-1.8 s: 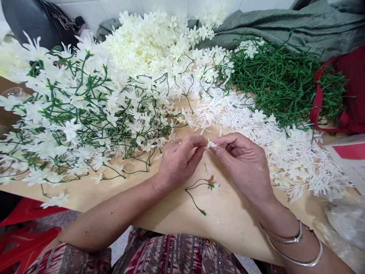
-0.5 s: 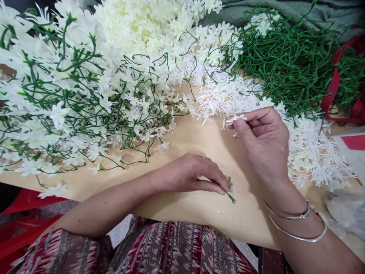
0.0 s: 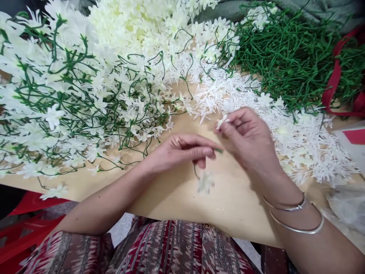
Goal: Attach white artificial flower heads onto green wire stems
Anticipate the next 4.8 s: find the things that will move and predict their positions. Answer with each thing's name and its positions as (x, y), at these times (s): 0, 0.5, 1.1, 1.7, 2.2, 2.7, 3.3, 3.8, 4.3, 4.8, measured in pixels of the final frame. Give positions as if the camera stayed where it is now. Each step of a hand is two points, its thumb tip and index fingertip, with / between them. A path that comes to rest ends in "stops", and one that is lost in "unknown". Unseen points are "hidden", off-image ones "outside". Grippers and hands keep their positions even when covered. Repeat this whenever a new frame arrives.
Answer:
green forked stem with a white blossom: (200, 161) (195, 150) (194, 153) (193, 156) (192, 156) (192, 157) (195, 157) (193, 155) hidden hidden
white flower head: (222, 122) (216, 134) (212, 134) (208, 136) (208, 136) (208, 129) (210, 137) (209, 126) hidden hidden
left hand: (217, 157)/(220, 155) (209, 133)/(202, 133) (210, 133)/(202, 140) (206, 135)/(201, 142) (209, 135)/(201, 143) (204, 130)/(200, 138) (206, 134)/(202, 142) (208, 129)/(200, 136) unknown
right hand: (214, 126)/(223, 127) (212, 134)/(217, 133) (207, 135)/(213, 136) (201, 138)/(209, 139) (200, 138)/(210, 138) (221, 126)/(216, 124) (205, 136)/(211, 137) (208, 128)/(210, 128) (280, 101)/(281, 99) (206, 139)/(201, 139)

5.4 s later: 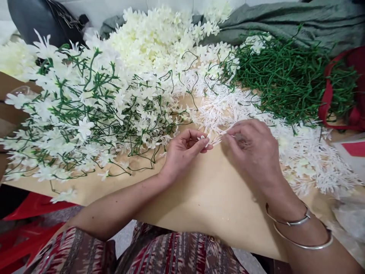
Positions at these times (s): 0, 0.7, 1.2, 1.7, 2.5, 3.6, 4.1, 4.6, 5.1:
white flower head: (204, 140) (208, 141) (216, 142) (213, 139) (212, 137) (210, 135) (210, 135) (212, 139) (208, 138)
left hand: (213, 139)/(202, 141) (212, 143)/(203, 135) (216, 143)/(212, 143) (216, 143)/(210, 148) (217, 146)/(215, 147) (213, 145)/(215, 146) (216, 146)/(215, 146) unknown
right hand: (229, 134)/(227, 139) (214, 145)/(211, 141) (219, 140)/(219, 141) (213, 146)/(209, 146) (214, 144)/(212, 145) (212, 144)/(208, 143) (214, 144)/(209, 144) (216, 144)/(213, 146) (261, 123)/(256, 117)

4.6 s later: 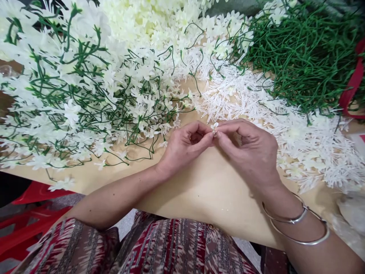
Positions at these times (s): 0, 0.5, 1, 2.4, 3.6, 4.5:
white flower head: (214, 128) (210, 127) (207, 125) (217, 130) stops
right hand: (218, 133)/(216, 136) (272, 110)/(267, 103) (231, 126)/(227, 129) (219, 132)/(225, 131) (218, 132)/(229, 124) (220, 130)/(216, 130)

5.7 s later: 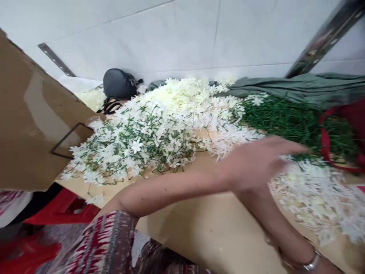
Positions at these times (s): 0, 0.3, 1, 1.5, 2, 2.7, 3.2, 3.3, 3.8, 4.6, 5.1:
white flower head: (233, 164) (233, 164) (250, 156) (240, 163) (243, 162) (235, 166) (231, 166) (231, 166) (229, 165) (235, 168) (233, 171)
green forked wire stem: hidden hidden (234, 136) (223, 167) (230, 178) (225, 173) (223, 175) (223, 175) (221, 173) (223, 176) (222, 179)
left hand: (266, 153)/(281, 148) (228, 124)/(237, 123) (238, 136)/(236, 144) (227, 160)/(225, 160) (234, 168)/(231, 173) (231, 166)/(229, 168) (231, 168)/(226, 171) (232, 167)/(225, 171) (234, 167)/(227, 171) (236, 168)/(229, 173) (234, 172)/(229, 176)
right hand: (230, 165)/(228, 165) (235, 165)/(239, 171) (248, 156)/(252, 161) (237, 161)/(239, 163) (241, 160)/(240, 165) (233, 165)/(236, 168) (228, 167)/(233, 171) (228, 167)/(232, 171) (226, 165)/(232, 168) (231, 170)/(236, 170) (229, 169)/(237, 174)

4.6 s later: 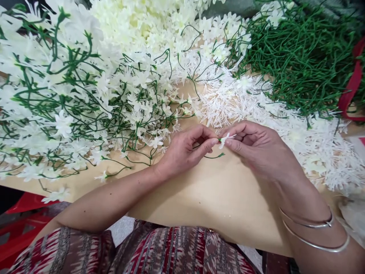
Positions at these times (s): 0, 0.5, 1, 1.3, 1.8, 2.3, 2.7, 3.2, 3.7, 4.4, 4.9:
white flower head: (224, 141) (221, 144) (223, 163) (227, 159) (227, 159) (227, 159) (227, 159) (227, 159) (227, 159) (233, 165) (238, 170)
green forked wire stem: (209, 155) (207, 156) (212, 168) (210, 165) (210, 165) (210, 165) (210, 165) (210, 165) (210, 165) (216, 166) (219, 166)
white flower head: hidden hidden hidden hidden hidden hidden hidden (229, 114) (235, 126) (252, 117) (249, 121)
left hand: (225, 142)/(214, 145) (221, 145)/(214, 148) (218, 161)/(217, 161) (217, 147)/(215, 146) (225, 159)/(224, 152) (229, 114)/(236, 105) (230, 84)/(238, 82) (233, 117)/(228, 111) (245, 133)/(244, 123) (246, 159)/(235, 160) (227, 158)/(225, 156)
right hand: (218, 142)/(224, 141) (216, 142)/(224, 146) (231, 132)/(230, 134) (224, 135)/(221, 141) (259, 113)/(259, 109) (248, 120)/(245, 121) (251, 118)/(249, 119) (239, 125)/(241, 131) (238, 128)/(242, 135) (254, 117)/(259, 122) (248, 120)/(254, 121)

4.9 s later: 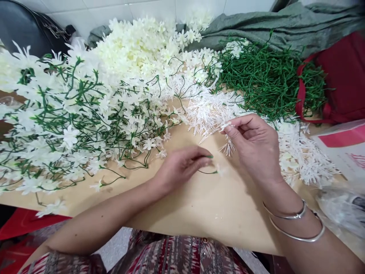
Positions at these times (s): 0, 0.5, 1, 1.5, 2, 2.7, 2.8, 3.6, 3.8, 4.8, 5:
white flower head: (221, 170) (211, 154) (211, 157) (209, 160) (207, 158) (207, 146) (208, 148) hidden hidden hidden hidden
green forked wire stem: (204, 167) (198, 156) (196, 158) (195, 161) (196, 160) (193, 152) (193, 154) (194, 155) (194, 154) hidden hidden
white flower head: (224, 127) (213, 141) (208, 147) (206, 148) (201, 148) (202, 136) (203, 136) (200, 141) (199, 141) hidden hidden
left hand: (210, 160)/(211, 159) (200, 145)/(198, 148) (203, 147)/(200, 149) (205, 149)/(200, 153) (200, 147)/(198, 153) (193, 142)/(194, 137) (195, 143)/(195, 139) (198, 144)/(195, 144) (199, 143)/(194, 144) (205, 170)/(219, 162) (196, 150)/(204, 144)
right hand: (223, 126)/(229, 127) (208, 139)/(213, 142) (203, 145)/(207, 146) (203, 149)/(207, 150) (199, 147)/(202, 151) (206, 133)/(204, 135) (208, 132)/(205, 134) (197, 144)/(200, 141) (195, 143)/(200, 142) (234, 123)/(227, 124) (228, 133)/(222, 138)

